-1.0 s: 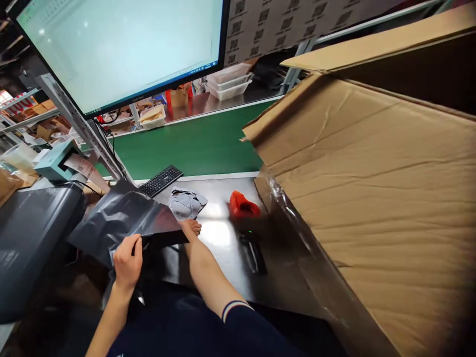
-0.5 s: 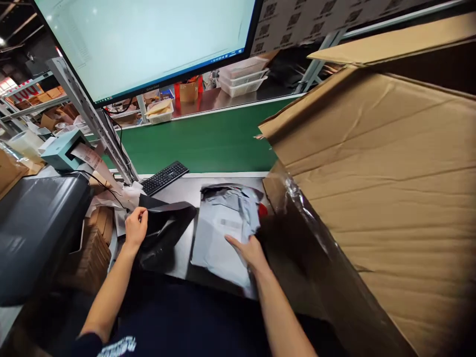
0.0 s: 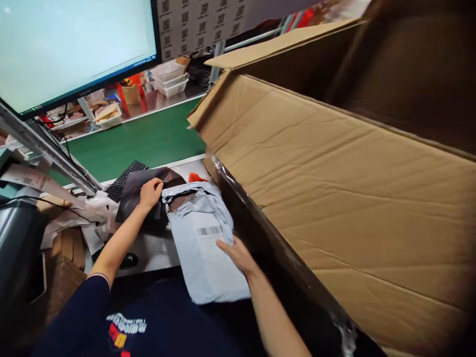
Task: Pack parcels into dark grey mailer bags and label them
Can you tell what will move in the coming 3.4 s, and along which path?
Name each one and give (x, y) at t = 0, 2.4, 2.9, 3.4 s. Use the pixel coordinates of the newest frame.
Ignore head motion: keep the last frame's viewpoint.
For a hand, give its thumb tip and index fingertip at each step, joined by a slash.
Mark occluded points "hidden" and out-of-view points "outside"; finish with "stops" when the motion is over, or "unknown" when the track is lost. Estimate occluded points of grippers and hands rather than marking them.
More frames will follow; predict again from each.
dark grey mailer bag: (145, 198) (165, 216) (155, 153) (167, 206)
left hand: (161, 184)/(164, 184) (143, 235)/(146, 226) unknown

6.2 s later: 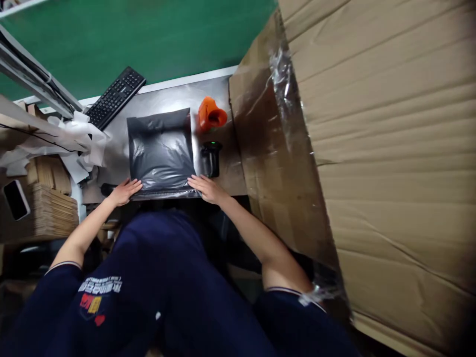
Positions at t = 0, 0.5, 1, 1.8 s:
left hand: (127, 198)/(142, 186) (136, 196)/(142, 185) (135, 199)/(141, 189) (135, 180)/(138, 180)
right hand: (202, 191)/(185, 184) (192, 185)/(189, 183) (196, 180)/(194, 181) unknown

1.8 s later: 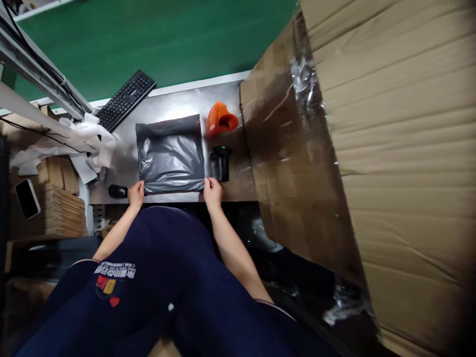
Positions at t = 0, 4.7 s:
left hand: (143, 183)/(145, 182) (133, 190)/(135, 190)

